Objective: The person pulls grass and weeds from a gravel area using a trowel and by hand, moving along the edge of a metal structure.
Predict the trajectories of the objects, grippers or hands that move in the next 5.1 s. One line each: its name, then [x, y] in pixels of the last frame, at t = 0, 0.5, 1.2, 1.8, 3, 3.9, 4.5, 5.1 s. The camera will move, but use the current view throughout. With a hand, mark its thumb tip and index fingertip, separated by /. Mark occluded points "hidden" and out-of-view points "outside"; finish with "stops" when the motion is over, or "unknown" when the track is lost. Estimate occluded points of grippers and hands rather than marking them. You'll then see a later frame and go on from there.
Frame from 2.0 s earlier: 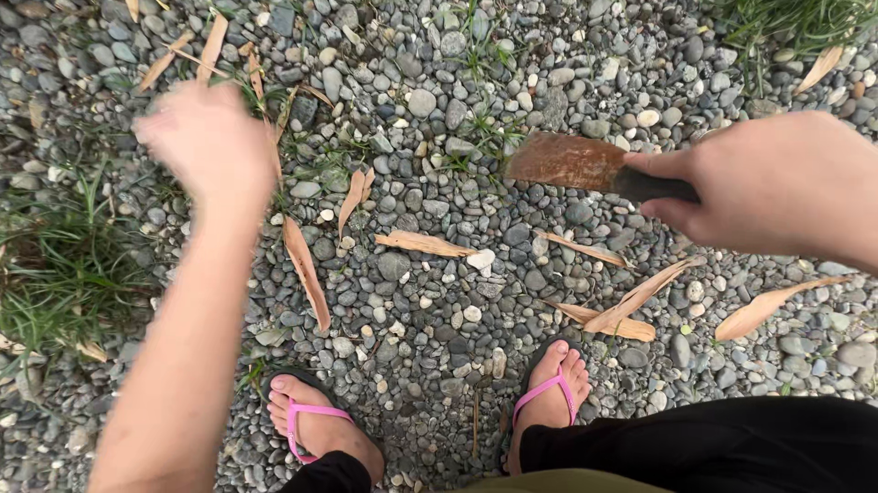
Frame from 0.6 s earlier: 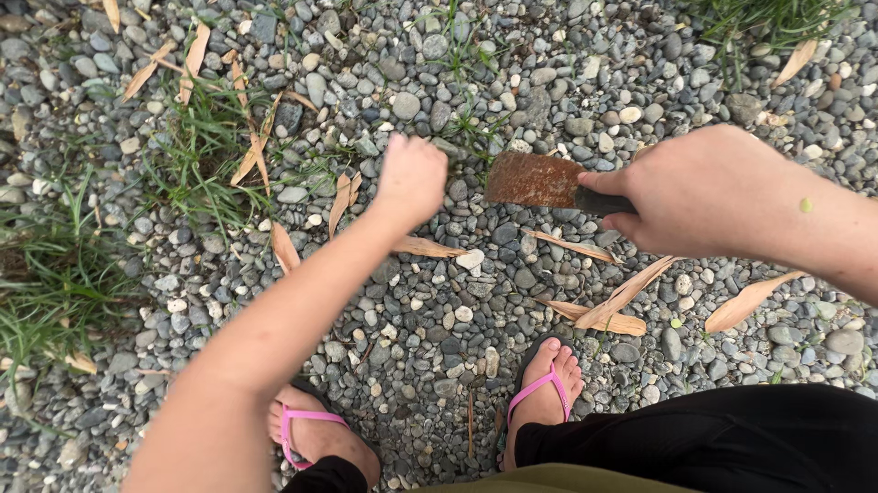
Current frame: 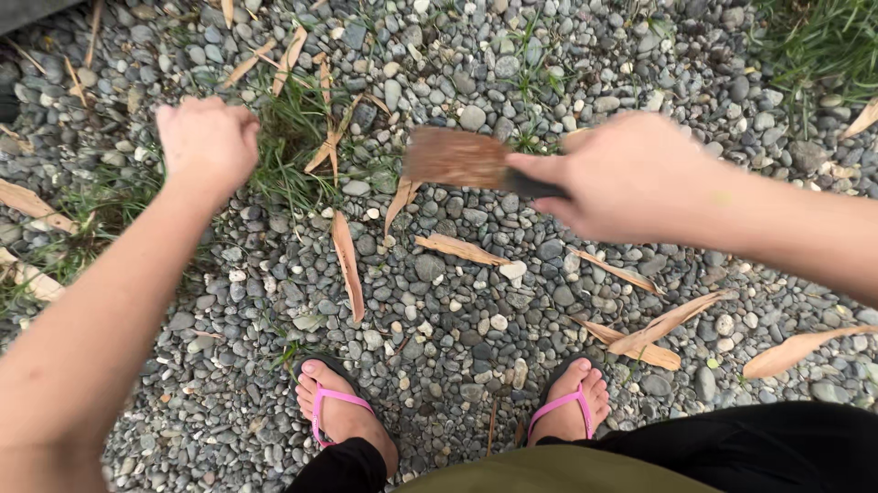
rusty trowel with black handle: [487, 164] [679, 115] [668, 146] [664, 148] [677, 125] [674, 116] [670, 118] [673, 133]
small green weed tuft: [538, 82] [538, 82] [538, 82] [538, 82] [538, 82] [555, 52] [488, 51] [284, 114]
small grass sprig: [530, 142] [530, 142] [553, 148] [504, 134] hidden hidden hidden hidden
left hand: [255, 120]/[245, 123] [495, 149]/[482, 137] [531, 136]/[526, 134] [480, 121]/[469, 120] [540, 77]/[521, 69] [527, 76]/[517, 71] [460, 71]/[436, 84] [291, 132]/[272, 137]
right hand: [550, 206]/[524, 157] [744, 169]/[732, 112] [723, 180]/[708, 138] [721, 177]/[704, 136] [736, 157]/[728, 115] [731, 149]/[717, 109] [735, 148]/[719, 110] [733, 163]/[711, 129]

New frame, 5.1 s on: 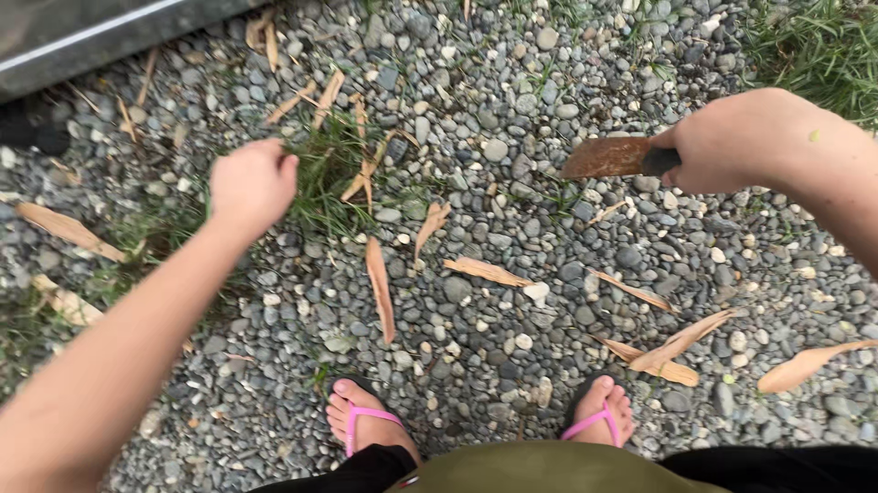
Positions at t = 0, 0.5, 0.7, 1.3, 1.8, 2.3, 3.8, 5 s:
rusty trowel with black handle: [624, 157] [646, 175] [636, 187] [628, 198] [666, 198] [653, 197] [648, 194] [652, 207]
left hand: [294, 163]/[276, 168] [473, 178]/[471, 180] [517, 198]/[514, 198] [505, 185]/[505, 180] [530, 168]/[525, 171] [560, 168]/[543, 166] [530, 208]/[522, 209] [532, 199]/[528, 199]
right hand: [674, 180]/[655, 153] [701, 211]/[696, 177] [697, 220]/[685, 190] [692, 230]/[681, 200] [726, 228]/[706, 197] [726, 227]/[690, 193] [715, 226]/[692, 199] [701, 241]/[694, 206]

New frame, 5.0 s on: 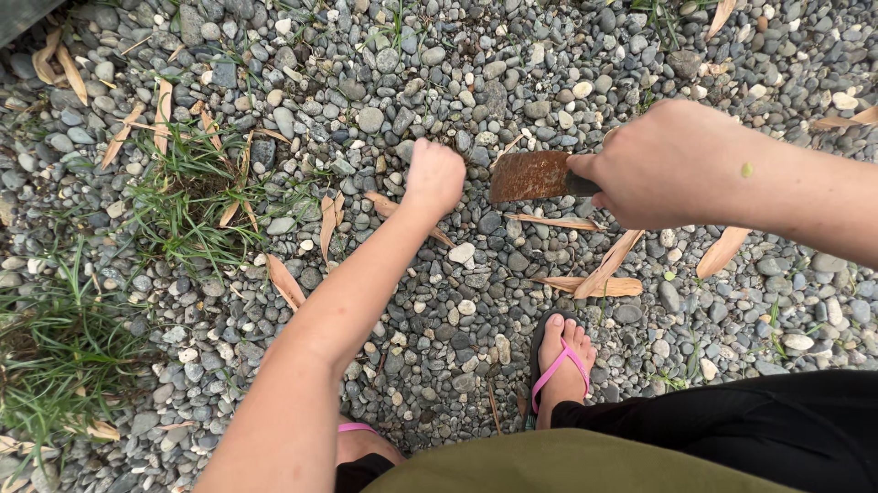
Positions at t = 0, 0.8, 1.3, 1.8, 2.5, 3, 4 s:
rusty trowel with black handle: [545, 177] [544, 179] [540, 179] [535, 179] [559, 136] [520, 49] [514, 38]
left hand: [448, 176]/[445, 176] [465, 190]/[450, 190] [419, 157]/[416, 158] [451, 170]/[438, 170] [416, 87]/[413, 89] [415, 25]/[406, 23] [272, 36]/[270, 35]
right hand: [599, 205]/[587, 164] [600, 207]/[583, 162] [602, 200]/[576, 158] [601, 196]/[572, 160] [626, 148]/[599, 115] [584, 77]/[571, 40] [571, 55]/[562, 39]

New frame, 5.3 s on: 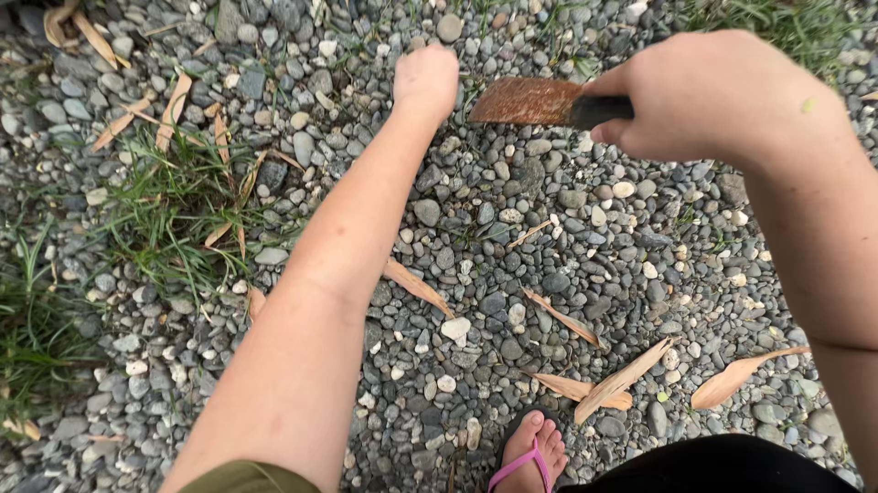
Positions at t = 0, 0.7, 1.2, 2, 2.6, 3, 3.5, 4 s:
rusty trowel with black handle: [551, 104] [553, 103] [549, 103] [429, 172] [344, 204] [333, 204] [346, 193] [367, 160]
left hand: [437, 72]/[441, 70] [451, 76]/[447, 71] [437, 84]/[436, 76] [183, 175]/[188, 169] [187, 142]/[183, 134] [237, 122]/[233, 116] [273, 106]/[269, 103] [297, 117]/[296, 110]
right hand: [610, 134]/[594, 93] [607, 137]/[592, 103] [610, 142]/[594, 111] [483, 190]/[464, 158] [398, 236]/[409, 231] [378, 242]/[391, 238] [381, 227]/[389, 200] [415, 216]/[436, 181]

